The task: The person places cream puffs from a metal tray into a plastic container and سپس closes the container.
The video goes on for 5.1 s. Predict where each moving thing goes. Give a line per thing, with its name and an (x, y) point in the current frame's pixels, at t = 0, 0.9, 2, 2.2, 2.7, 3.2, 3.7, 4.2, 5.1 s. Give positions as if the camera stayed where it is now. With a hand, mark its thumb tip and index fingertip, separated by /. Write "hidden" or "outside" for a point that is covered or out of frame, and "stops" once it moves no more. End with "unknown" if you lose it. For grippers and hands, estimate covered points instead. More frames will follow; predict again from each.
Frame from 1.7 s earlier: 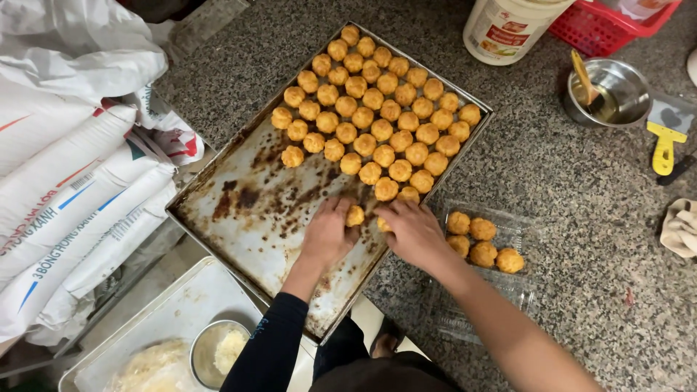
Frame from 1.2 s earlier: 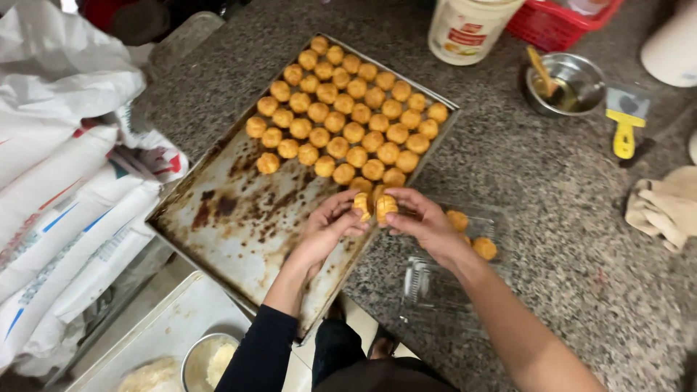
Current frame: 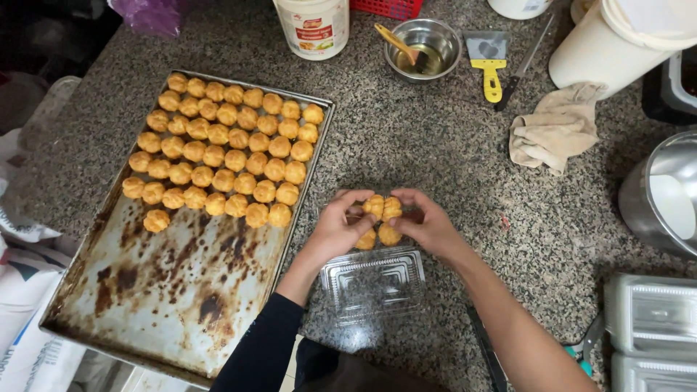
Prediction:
golden cream puff: (374, 207) (375, 210) (394, 246) (401, 291) (377, 344) (429, 363) hidden hidden hidden
golden cream puff: (392, 208) (390, 207) (411, 250) (412, 305) (370, 364) hidden hidden hidden hidden
clear plastic clamshell container: (374, 257) (374, 257) (374, 268) (367, 286) (367, 312) (419, 322) (473, 359) stops
black stapler: (485, 344) (485, 344) (499, 352) (499, 350) (513, 375) outside outside outside outside
left hand: (375, 219)/(373, 193) (370, 224)/(373, 200) (380, 357)/(392, 349) (329, 368)/(343, 357) (351, 324)/(329, 285) (436, 356)/(432, 314) outside/(501, 370) stops
right hand: (392, 224)/(392, 195) (395, 221)/(395, 200) (483, 349)/(517, 330) (489, 356)/(520, 343) (534, 339)/(495, 336) outside outside outside outside

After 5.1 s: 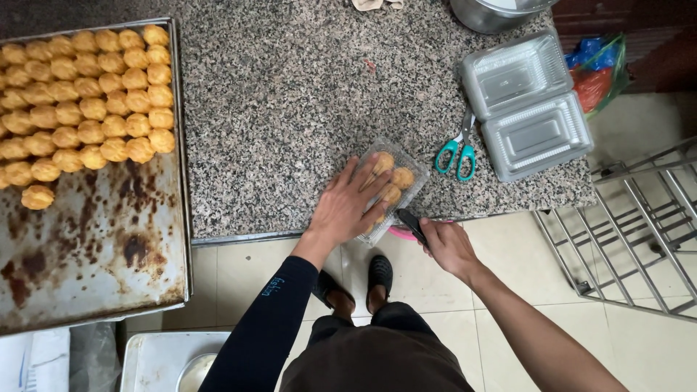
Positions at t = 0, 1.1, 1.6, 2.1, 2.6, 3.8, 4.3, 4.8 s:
golden cream puff: hidden (391, 158) (393, 165) (395, 167) (382, 198) (379, 217) (377, 218) (347, 207)
golden cream puff: hidden (404, 168) (404, 176) (406, 178) (377, 214) (372, 226) (370, 228) (367, 214)
clear plastic clamshell container: (383, 189) (372, 160) (375, 164) (376, 165) (373, 181) (356, 199) (354, 200) (346, 193)
black stapler: (414, 228) (430, 226) (416, 223) (413, 223) (464, 221) (426, 226) (421, 225) (423, 219)
left hand: (386, 204)/(389, 172) (399, 206)/(400, 213) (392, 212)/(392, 217) (390, 214)/(392, 221) (333, 216)/(338, 211) (405, 201)/(408, 199) (404, 201)/(408, 202) (401, 177)/(392, 175)
right hand: (424, 219)/(426, 248) (440, 215)/(433, 245) (427, 215)/(429, 247) (424, 217)/(426, 243) (480, 212)/(459, 240) (438, 219)/(436, 244) (430, 218)/(433, 242) (433, 214)/(436, 238)

